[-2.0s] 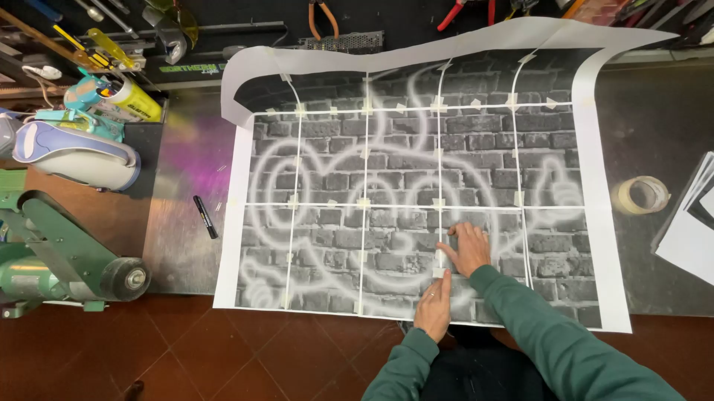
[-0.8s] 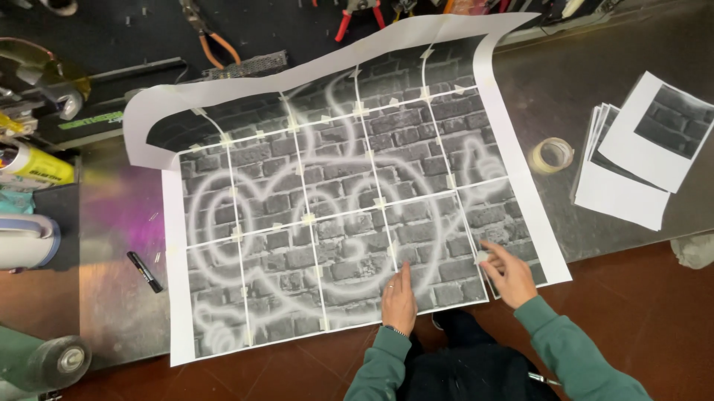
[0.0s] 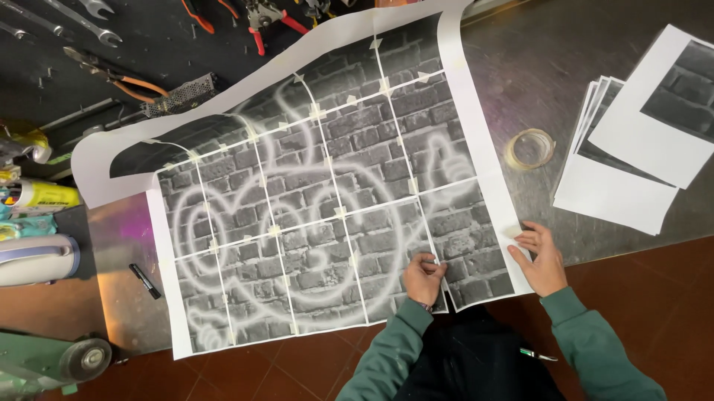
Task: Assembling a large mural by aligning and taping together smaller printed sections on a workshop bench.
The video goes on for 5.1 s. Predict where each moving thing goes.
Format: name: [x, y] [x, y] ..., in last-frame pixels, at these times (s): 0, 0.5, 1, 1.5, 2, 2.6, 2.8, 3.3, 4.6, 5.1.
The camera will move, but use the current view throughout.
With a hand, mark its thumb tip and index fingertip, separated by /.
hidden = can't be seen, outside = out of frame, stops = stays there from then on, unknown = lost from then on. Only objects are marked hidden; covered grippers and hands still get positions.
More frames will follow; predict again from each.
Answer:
left hand: [445, 266]/[434, 261] [437, 270]/[427, 261] [435, 269]/[426, 261] [437, 269]/[428, 263] [437, 273]/[430, 242] [443, 286]/[442, 240] [461, 319]/[466, 304] [477, 315]/[485, 299] [473, 294]/[467, 278] [451, 260]/[433, 206]
right hand: [511, 248]/[526, 224] [466, 247]/[457, 221] [460, 244]/[457, 213] stops

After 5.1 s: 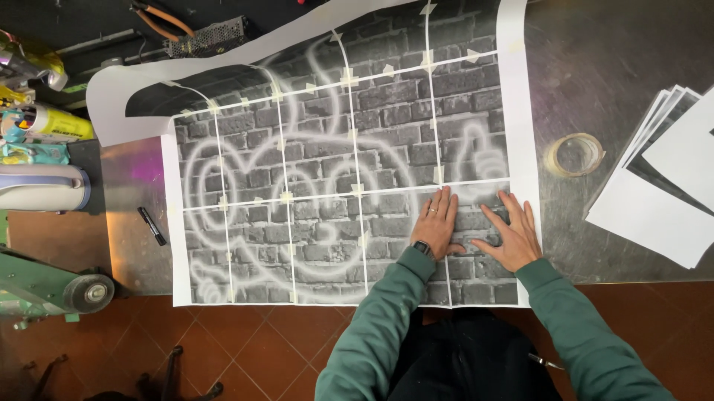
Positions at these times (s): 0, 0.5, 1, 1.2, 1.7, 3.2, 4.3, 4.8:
small piece of masking tape: hidden hidden hidden hidden [469, 178] [445, 175] [440, 178] [438, 181]
left hand: [465, 253]/[455, 195] [464, 253]/[453, 190] [469, 232]/[475, 187] [477, 231]/[480, 193] [469, 257]/[477, 199] [451, 233]/[430, 197] [454, 241]/[445, 197] [454, 240]/[445, 196]
right hand: [474, 243]/[482, 207] [483, 241]/[497, 207] [484, 241]/[498, 207] [482, 238]/[498, 203] [472, 185]/[484, 168] [442, 196]/[453, 168] [439, 188]/[446, 171] [437, 192]/[458, 153]

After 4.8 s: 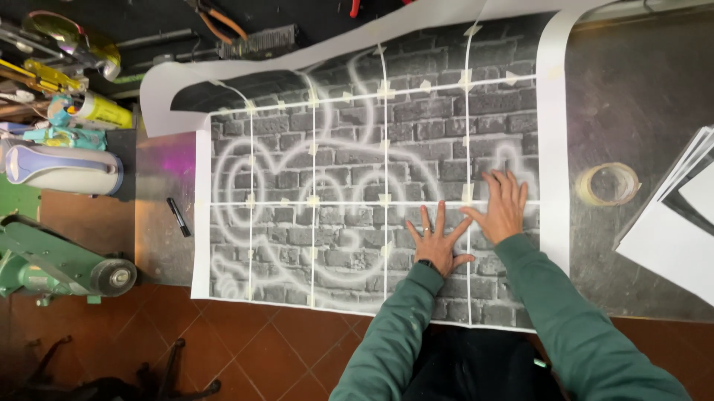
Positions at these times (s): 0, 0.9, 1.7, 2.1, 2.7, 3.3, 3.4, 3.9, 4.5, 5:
roll of masking tape: [608, 185] [608, 185] [511, 259] [490, 296] [444, 328] [412, 346] [404, 348] [377, 344] [381, 342] [403, 327]
left hand: [473, 260]/[468, 215] [473, 254]/[469, 211] [515, 277]/[522, 251] [505, 309]/[506, 287] [480, 322]/[477, 317] [447, 347]/[451, 335] [440, 349]/[443, 338] [419, 339]/[418, 329] [419, 332]/[419, 324] [424, 317]/[426, 298]
right hand: [460, 210]/[486, 174] [506, 197]/[503, 180] [525, 280]/[519, 265] [512, 293]/[506, 272] [493, 314]/[495, 304] [456, 216]/[458, 196] [444, 199]/[448, 183] [436, 195]/[447, 181] [434, 187]/[450, 175] [432, 307]/[429, 287]

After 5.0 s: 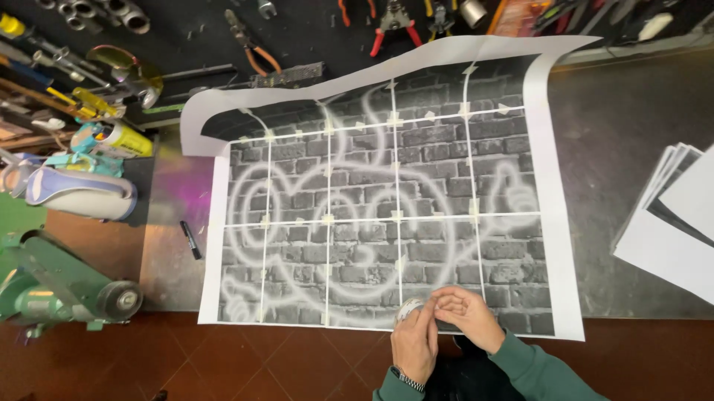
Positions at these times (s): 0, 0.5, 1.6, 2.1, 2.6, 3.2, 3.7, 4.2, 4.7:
roll of masking tape: [414, 313] [472, 307] [489, 285] [475, 275] [466, 275] [418, 287] [453, 358] [431, 388] outside
left hand: [431, 318]/[432, 298] [497, 313]/[497, 308] [505, 309]/[515, 288] [490, 301]/[500, 279] [480, 301]/[489, 278] [437, 303]/[439, 284] [463, 375]/[466, 356] outside/[447, 383] outside
right hand: [437, 316]/[432, 297] [504, 310]/[503, 301] [560, 223]/[563, 221] [550, 216]/[554, 215] [554, 201]/[566, 201] [572, 211]/[573, 204] [477, 363]/[472, 339] [457, 388]/[455, 373] outside/[444, 375]

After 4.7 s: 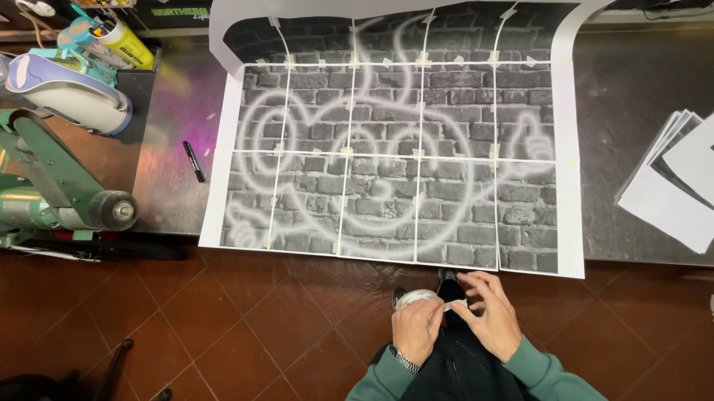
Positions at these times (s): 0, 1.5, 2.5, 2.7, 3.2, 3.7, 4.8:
roll of masking tape: [418, 304] [517, 298] [520, 288] [520, 285] [521, 284] [516, 279] [512, 290]
left hand: [442, 306]/[440, 304] [520, 277]/[512, 270] [507, 266]/[512, 267] [506, 264]/[512, 266] [504, 261]/[509, 264] [498, 254]/[506, 265] [494, 276]/[495, 271]
right hand: [457, 302]/[458, 277] [508, 251]/[508, 249] [505, 259]/[495, 250] [506, 260]/[490, 246] [505, 250]/[505, 230] [507, 235]/[504, 215] [517, 254]/[509, 242]

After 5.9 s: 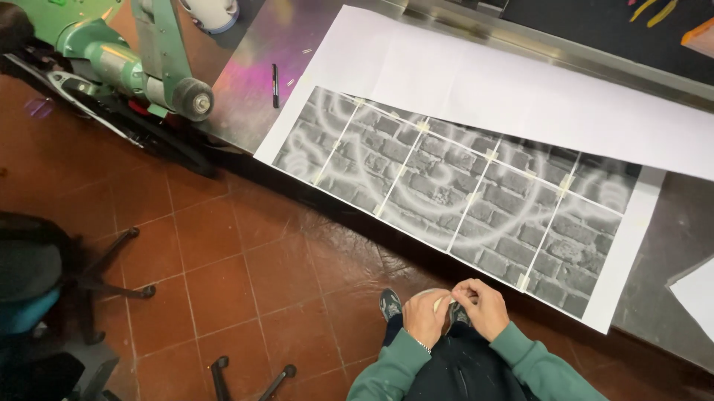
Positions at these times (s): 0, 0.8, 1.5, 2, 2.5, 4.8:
large taped brick-print mural: [469, 162] [469, 162] [469, 162] [469, 162] [469, 162] [491, 149]
roll of masking tape: [435, 309] [430, 297] [442, 285] [441, 283] [440, 278] [330, 41]
left hand: [449, 295]/[448, 291] [439, 268]/[433, 259] [439, 262]/[443, 269] [438, 260]/[443, 268] [441, 260]/[443, 260] [429, 66]/[432, 44]
right hand: [456, 293]/[459, 286] [446, 251]/[443, 232] [439, 255]/[443, 241] [436, 245]/[453, 232] [435, 249]/[450, 233] [596, 145]/[615, 130]

